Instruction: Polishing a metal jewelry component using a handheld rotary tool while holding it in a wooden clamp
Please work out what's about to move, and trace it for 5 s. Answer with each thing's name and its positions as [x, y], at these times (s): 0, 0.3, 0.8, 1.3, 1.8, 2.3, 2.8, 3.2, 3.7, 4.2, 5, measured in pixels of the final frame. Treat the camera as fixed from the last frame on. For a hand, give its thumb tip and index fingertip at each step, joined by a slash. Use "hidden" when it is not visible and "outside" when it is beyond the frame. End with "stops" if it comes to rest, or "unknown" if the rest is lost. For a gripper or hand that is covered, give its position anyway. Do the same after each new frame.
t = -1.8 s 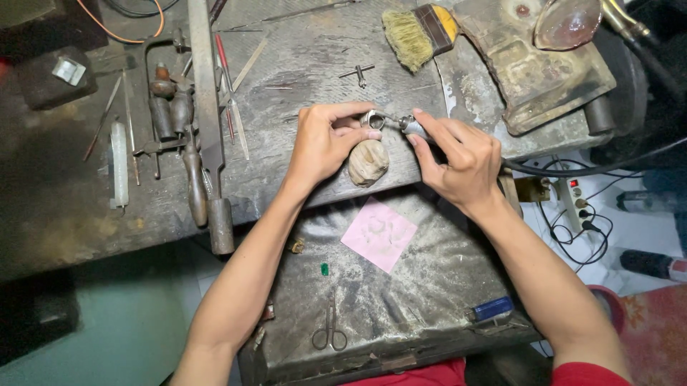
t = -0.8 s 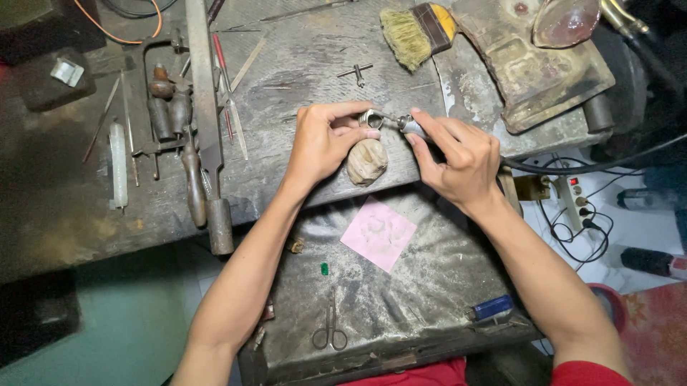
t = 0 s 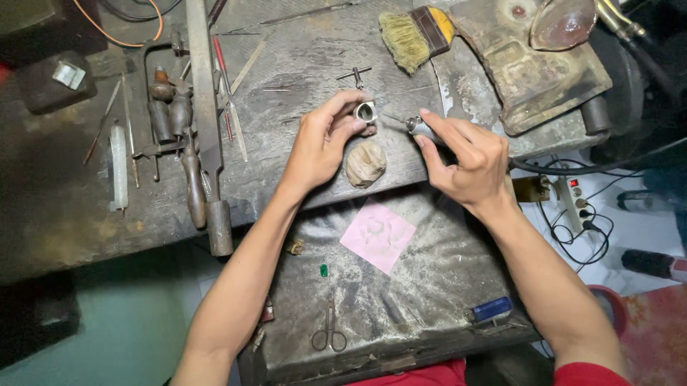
silver metal ring: [366, 112] [358, 110] [364, 109] [368, 122] stops
left hand: [363, 121]/[368, 96] [369, 124]/[360, 92] [359, 118]/[369, 92] [379, 133]/[378, 108] [379, 133]/[376, 114] stops

